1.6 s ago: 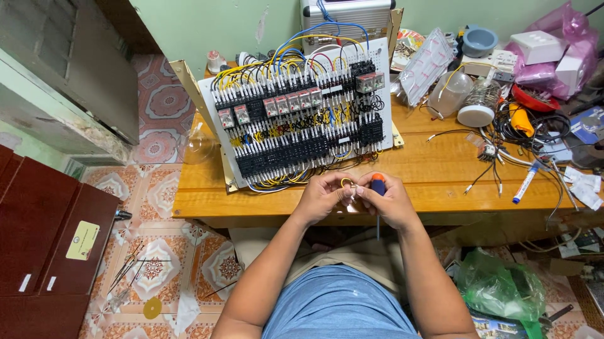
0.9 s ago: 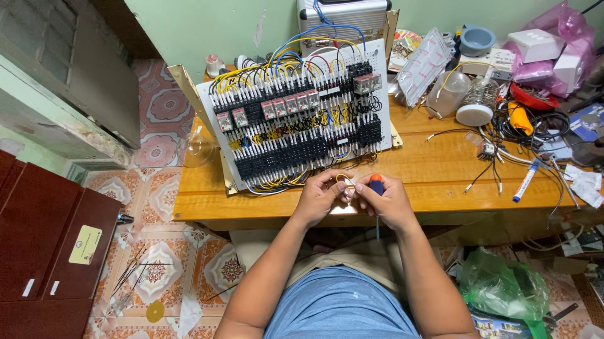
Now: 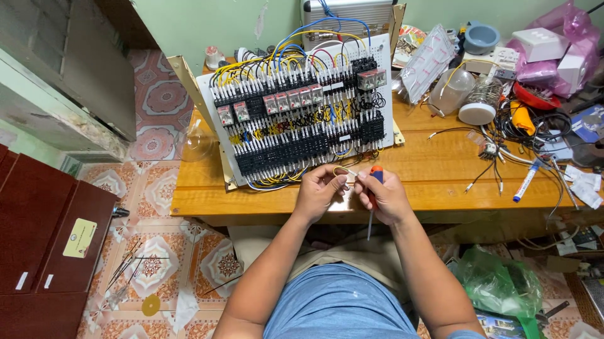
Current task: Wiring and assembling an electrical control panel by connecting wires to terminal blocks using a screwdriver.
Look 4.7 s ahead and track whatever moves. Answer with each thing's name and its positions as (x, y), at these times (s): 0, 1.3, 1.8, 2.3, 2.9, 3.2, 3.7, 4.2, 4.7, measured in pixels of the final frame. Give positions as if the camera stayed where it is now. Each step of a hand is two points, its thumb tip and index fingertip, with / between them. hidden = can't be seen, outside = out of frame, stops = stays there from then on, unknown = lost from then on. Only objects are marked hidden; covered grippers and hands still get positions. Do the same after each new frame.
short yellow jumper wire: (339, 169) (335, 173) (336, 173) (336, 172) (336, 172) (336, 173) (336, 173) (338, 172) (351, 78)
left hand: (345, 175)/(345, 170) (347, 178)/(343, 169) (347, 179)/(340, 168) (347, 179)/(339, 169) (348, 180)/(340, 169) (347, 180)/(340, 170) (347, 180)/(340, 169) (347, 177)/(344, 173) (349, 78)/(352, 76)
right hand: (359, 173)/(358, 177) (350, 184)/(351, 185) stops

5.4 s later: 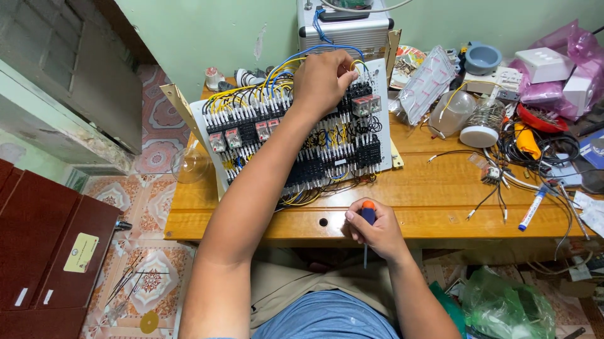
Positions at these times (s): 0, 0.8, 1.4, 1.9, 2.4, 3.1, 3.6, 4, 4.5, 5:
orange and blue screwdriver: (367, 229) (367, 229) (367, 229) (409, 206) (402, 113) (390, 103) (385, 104) (386, 104) (385, 104) (406, 108)
left hand: (355, 73)/(352, 72) (354, 75)/(352, 71) (356, 78)/(352, 71) (352, 78)/(353, 61) (355, 76)/(355, 59) (357, 77)/(356, 60) (358, 77)/(356, 61) (358, 77)/(356, 60) (359, 77)/(356, 61) (363, 75)/(361, 62)
right hand: (347, 214)/(350, 217) (346, 215)/(350, 218) (348, 214)/(351, 217) (409, 201)/(400, 192) (410, 122)/(418, 115) (394, 110)/(399, 104) (389, 114)/(388, 105) (389, 110)/(392, 93) (382, 103)/(394, 99) (406, 103)/(425, 103)

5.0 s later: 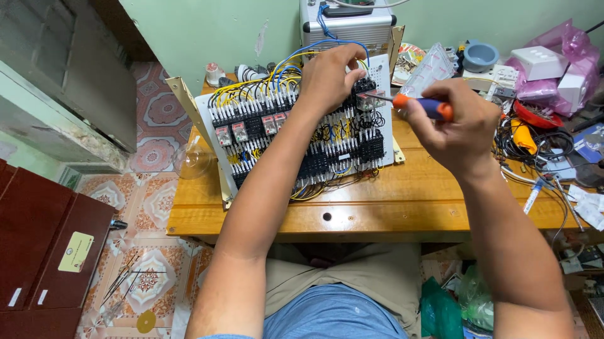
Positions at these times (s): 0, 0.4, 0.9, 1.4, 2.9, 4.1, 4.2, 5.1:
orange and blue screwdriver: (409, 104) (431, 137) (430, 141) (427, 142) (424, 142) (423, 143) (423, 143) (415, 91)
left hand: (364, 72)/(362, 59) (370, 69)/(366, 66) (363, 67)/(365, 69) (358, 63)/(364, 68) (375, 74)/(374, 73) (357, 73)/(381, 74) stops
right hand: (408, 99)/(427, 99) (453, 128)/(446, 137) (454, 130)/(448, 138) (450, 132)/(448, 140) (447, 132)/(448, 139) (446, 132)/(447, 140) (447, 133)/(447, 140) (416, 86)/(432, 87)

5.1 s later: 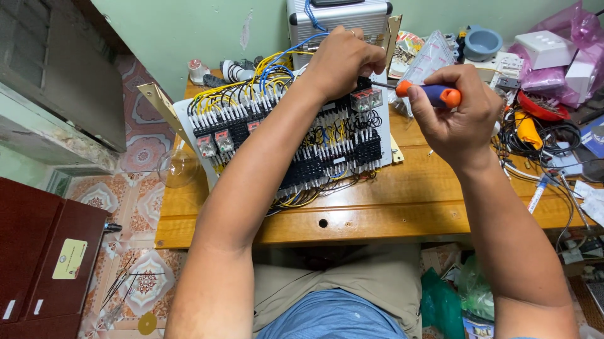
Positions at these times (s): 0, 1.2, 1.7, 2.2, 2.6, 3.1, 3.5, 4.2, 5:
left hand: (352, 67)/(374, 72) (361, 66)/(377, 73) (361, 69)/(379, 71) (367, 76)/(374, 56) (367, 69)/(376, 56) (368, 69)/(373, 54) (371, 73)/(369, 51) (373, 78)/(374, 58) (370, 76)/(374, 62)
right hand: (415, 86)/(433, 86) (405, 95)/(414, 84) (404, 94)/(413, 86) (404, 95)/(411, 88) (402, 96)/(410, 91) (391, 99)/(403, 85) (396, 95)/(405, 90) (397, 96)/(406, 91) (398, 95)/(416, 73)

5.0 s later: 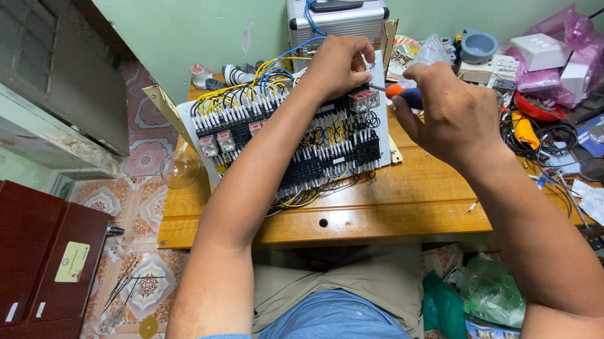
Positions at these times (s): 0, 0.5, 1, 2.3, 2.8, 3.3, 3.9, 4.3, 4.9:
right hand: (396, 95)/(412, 74) (396, 100)/(409, 67) (393, 93)/(413, 65) (396, 96)/(417, 68) (402, 100)/(418, 63) (395, 88)/(421, 62) (400, 99)/(413, 71) (394, 96)/(415, 70) (398, 99)/(410, 72)

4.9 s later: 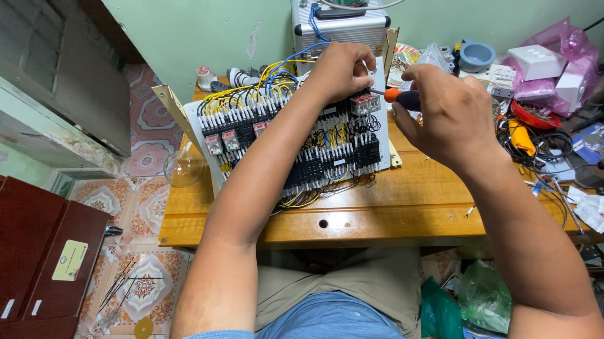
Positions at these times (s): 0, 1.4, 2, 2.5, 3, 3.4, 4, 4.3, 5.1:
orange and blue screwdriver: (397, 96) (404, 162) (398, 169) (398, 164) (398, 162) (401, 158) stops
left hand: (369, 82)/(372, 72) (371, 69)/(360, 64) (370, 70)/(358, 66) stops
right hand: (398, 102)/(409, 76) (424, 148)/(424, 156) (415, 154)/(413, 160) (413, 152)/(413, 158) (416, 149)/(418, 156) stops

